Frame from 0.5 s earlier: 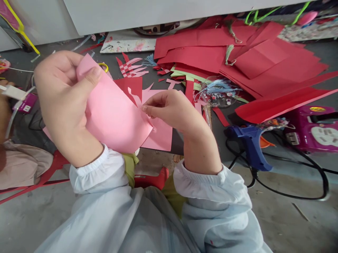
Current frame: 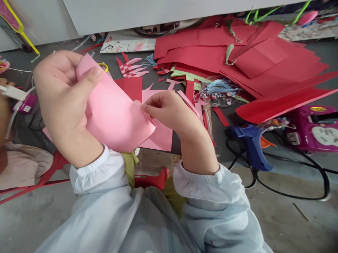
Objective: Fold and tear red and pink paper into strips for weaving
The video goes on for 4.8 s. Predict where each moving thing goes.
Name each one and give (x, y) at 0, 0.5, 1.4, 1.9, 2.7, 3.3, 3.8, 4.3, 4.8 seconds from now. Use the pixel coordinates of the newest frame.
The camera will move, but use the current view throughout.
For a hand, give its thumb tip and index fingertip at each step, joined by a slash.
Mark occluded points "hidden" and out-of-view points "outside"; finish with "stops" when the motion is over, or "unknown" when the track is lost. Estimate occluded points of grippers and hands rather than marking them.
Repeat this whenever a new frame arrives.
pink paper sheet: (114, 112) (113, 111) (110, 110) (108, 110) (135, 92) (131, 84) (122, 88) stops
left hand: (99, 77)/(95, 69) (99, 76)/(94, 70) (90, 75)/(84, 65) (89, 75)/(82, 66) (100, 67)/(111, 94) (127, 80)/(130, 87) (119, 95)/(118, 98) (122, 96)/(122, 101) (122, 94)/(120, 102)

